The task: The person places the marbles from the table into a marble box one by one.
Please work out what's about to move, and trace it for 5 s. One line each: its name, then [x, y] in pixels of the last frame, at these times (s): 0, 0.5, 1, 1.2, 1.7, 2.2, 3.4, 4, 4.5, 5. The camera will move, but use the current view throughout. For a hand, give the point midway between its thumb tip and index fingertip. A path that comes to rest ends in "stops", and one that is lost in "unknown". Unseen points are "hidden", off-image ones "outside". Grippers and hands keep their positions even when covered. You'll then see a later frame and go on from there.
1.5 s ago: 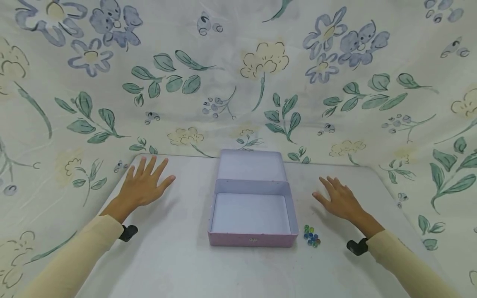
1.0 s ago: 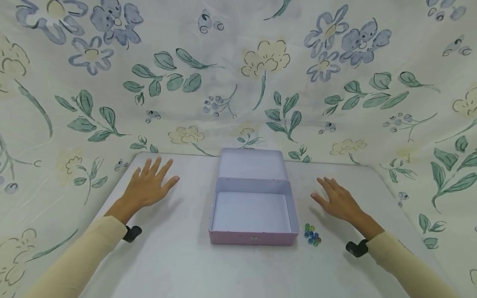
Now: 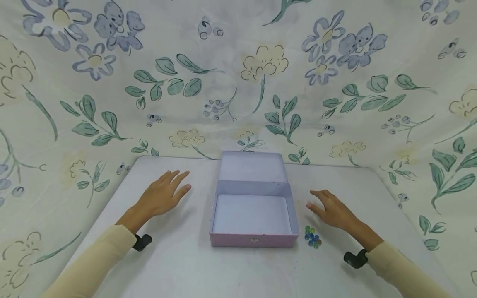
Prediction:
teal green glass marble: [307, 228] [307, 228] [307, 228] [307, 228] [306, 227] [306, 228] [305, 216] [293, 204] [274, 198] [258, 195]
left hand: [178, 179] [190, 183] [199, 186] [201, 187] [205, 193] stops
right hand: [295, 197] [294, 206] [293, 217] [294, 220] [293, 226] [293, 227] [293, 215] [280, 204] [261, 199] [246, 195]

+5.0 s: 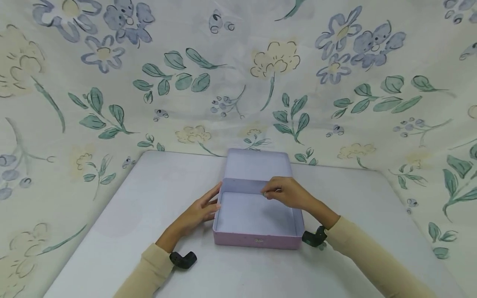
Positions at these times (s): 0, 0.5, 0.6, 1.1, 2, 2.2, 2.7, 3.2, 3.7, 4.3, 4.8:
teal green glass marble: [265, 195] [253, 191] [251, 192] [247, 196] [243, 206] [244, 208] [245, 210] [246, 211] [246, 210] [253, 207] [253, 207]
right hand: [252, 194] [241, 191] [239, 192] [235, 194] [233, 206] [232, 207] [232, 210] [232, 210] [233, 210] [231, 202] [231, 198]

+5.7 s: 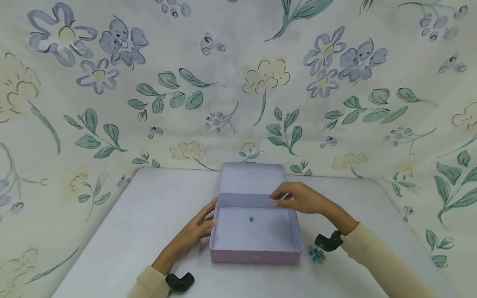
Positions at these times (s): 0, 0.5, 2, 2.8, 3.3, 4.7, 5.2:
yellow-green glass marble: [316, 248] [316, 248] [315, 246] [316, 244] [317, 236] [299, 216] [284, 209]
right hand: [260, 202] [287, 206] [302, 245] [302, 242] [304, 235] [287, 215] [271, 209]

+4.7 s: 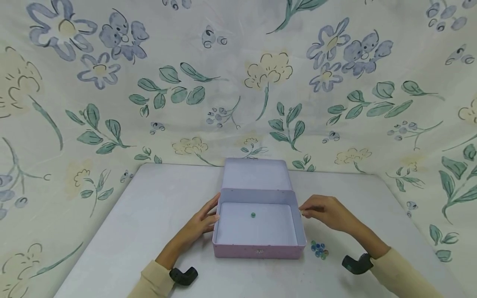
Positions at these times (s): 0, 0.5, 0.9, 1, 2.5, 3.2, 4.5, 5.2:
yellow-green glass marble: [302, 212] [287, 204] [268, 197] [265, 196] [249, 209] [252, 210] [255, 214] [257, 216]
right hand: [289, 211] [274, 205] [256, 198] [253, 197] [236, 209] [240, 209] [240, 213] [239, 204]

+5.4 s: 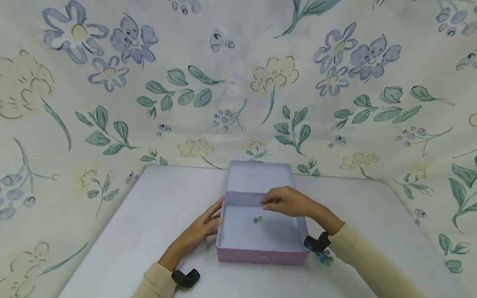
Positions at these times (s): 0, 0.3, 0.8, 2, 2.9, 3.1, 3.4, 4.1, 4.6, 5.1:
reddish orange glass marble: [332, 259] [332, 259] [332, 259] [332, 259] [331, 258] [331, 257] [331, 256] [332, 252] [333, 245] [322, 236]
right hand: [251, 206] [269, 208] [296, 213] [318, 248] [314, 256] [315, 255] [315, 254] [318, 250] [318, 244] [307, 234]

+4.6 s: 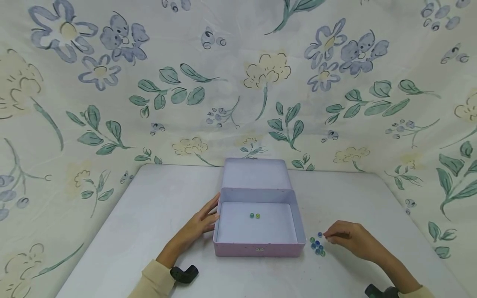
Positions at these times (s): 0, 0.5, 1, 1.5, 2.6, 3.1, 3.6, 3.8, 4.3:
reddish orange glass marble: [326, 237] [316, 228] [299, 214] [277, 205] [255, 204] [254, 205] [253, 210] stops
right hand: [313, 237] [302, 228] [285, 214] [264, 206] [243, 204] [241, 206] [241, 211] stops

